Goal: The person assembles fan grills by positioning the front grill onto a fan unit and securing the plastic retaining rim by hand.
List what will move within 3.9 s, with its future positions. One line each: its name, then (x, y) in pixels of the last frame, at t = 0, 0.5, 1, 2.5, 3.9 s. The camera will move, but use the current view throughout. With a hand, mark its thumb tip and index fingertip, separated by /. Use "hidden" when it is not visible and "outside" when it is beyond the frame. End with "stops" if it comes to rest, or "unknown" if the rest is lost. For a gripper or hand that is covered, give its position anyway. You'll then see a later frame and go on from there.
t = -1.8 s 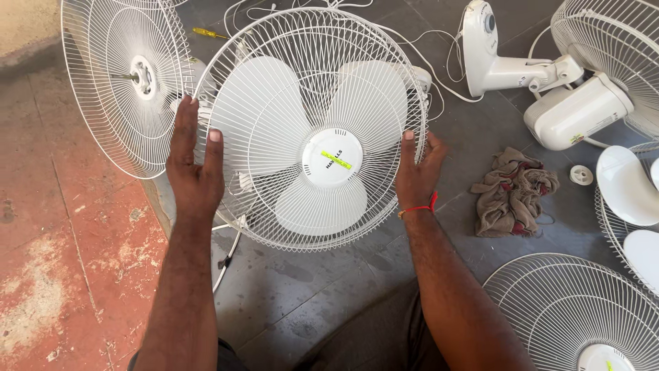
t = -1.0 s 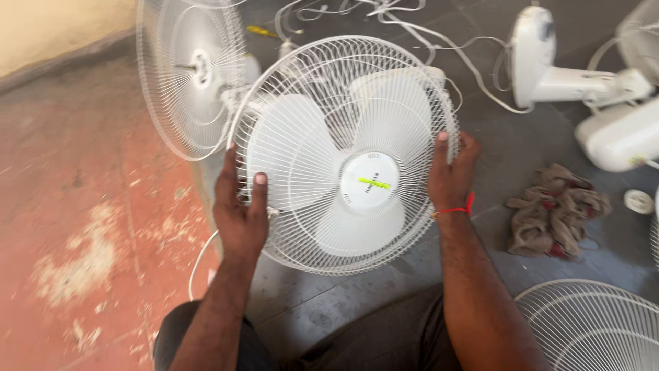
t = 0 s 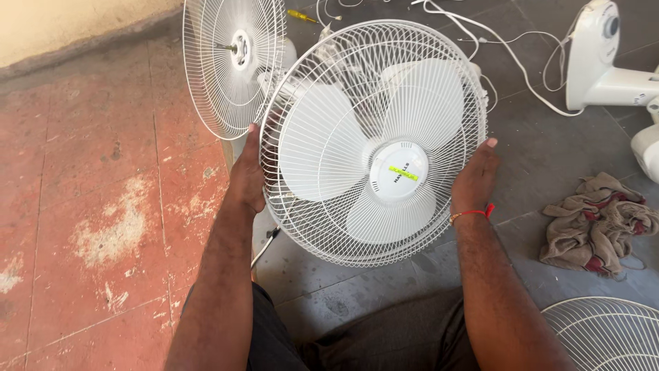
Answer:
left hand: (252, 128)/(276, 128) (257, 132)/(288, 130) (245, 179)/(275, 169) (335, 250)/(310, 235) (337, 250)/(319, 242)
right hand: (491, 142)/(473, 150) (484, 136)/(468, 148) (485, 133)/(466, 144) (478, 127)/(459, 127) (476, 132)/(456, 146)

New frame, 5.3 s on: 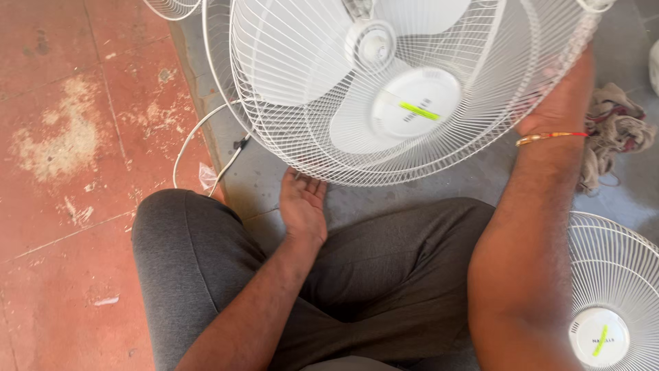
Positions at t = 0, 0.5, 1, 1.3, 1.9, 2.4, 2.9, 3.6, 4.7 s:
white wire front grill with logo cap: (412, 82) (546, 46) (600, 42) (608, 35) (552, 50) (552, 50) (552, 50) (552, 50) outside
white plastic retaining rim: (355, 46) (349, 50) (336, 42) (339, 38) (350, 36) (350, 44) (356, 41) (348, 35) (349, 36)
left hand: (296, 170)/(300, 157) (336, 162)/(339, 159) (315, 160)/(312, 153) (316, 164)/(325, 158) (318, 158)/(324, 158) (307, 156)/(304, 159) (256, 143)/(253, 134) (258, 143)/(252, 129) (276, 150)/(264, 136)
right hand: (589, 23)/(546, 4) (619, 56)/(577, 21) (592, 99)/(579, 68) (588, 105)/(567, 93) (334, 148)/(335, 138) (306, 148)/(281, 126) (309, 146)/(284, 124) (305, 150)/(284, 119) outside

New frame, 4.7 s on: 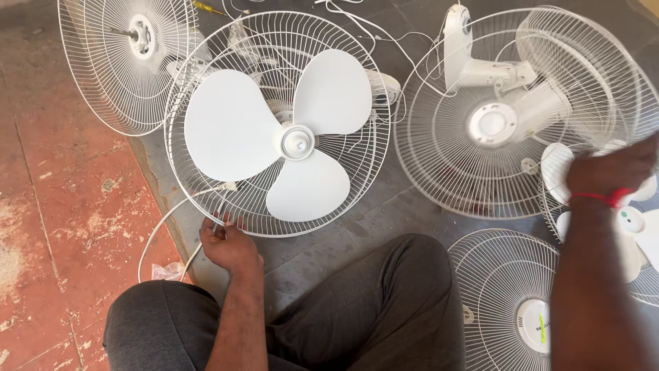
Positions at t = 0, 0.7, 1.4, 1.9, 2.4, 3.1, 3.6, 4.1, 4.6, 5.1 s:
white wire front grill with logo cap: (510, 118) (439, 162) stops
white plastic retaining rim: (278, 124) (279, 124) (260, 129) (263, 123) (267, 113) (264, 120) (264, 120) (261, 122) stops
left hand: (229, 224)/(215, 214) (229, 223)/(209, 213) (205, 230)/(181, 216) (134, 135)/(134, 130) (150, 46)/(150, 44) (144, 59)/(143, 58) (141, 64)/(141, 63) (123, 92)/(122, 83) (128, 163)/(134, 158) (194, 219)/(196, 208)
right hand: (597, 150)/(658, 134) (391, 129)/(370, 137) (347, 128)/(340, 125) (374, 93)/(368, 90) (366, 72)/(363, 66) (361, 69)/(360, 69) (359, 71)/(359, 70) (354, 75)/(355, 68) (354, 83)/(358, 73) (358, 112)/(357, 109)

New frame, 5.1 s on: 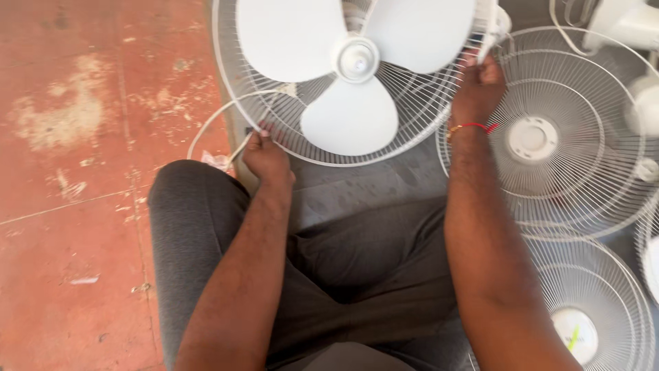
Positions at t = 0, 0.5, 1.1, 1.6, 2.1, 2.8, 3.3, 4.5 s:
white plastic retaining rim: (352, 43) (346, 43) (342, 50) (341, 57) (349, 57) (372, 49) (379, 46) (368, 35)
left hand: (264, 130)/(268, 120) (298, 142)/(301, 138) (300, 150)/(300, 143) (302, 154)/(302, 148) (290, 147)/(287, 140) (226, 70)/(223, 61) (225, 39)/(224, 28) outside
right hand: (469, 58)/(469, 53) (441, 112)/(441, 108) (419, 134)/(424, 132) (410, 144)/(417, 141) (410, 151)/(415, 147) (434, 137)/(438, 136) (468, 116)/(474, 112) (501, 49)/(511, 35)

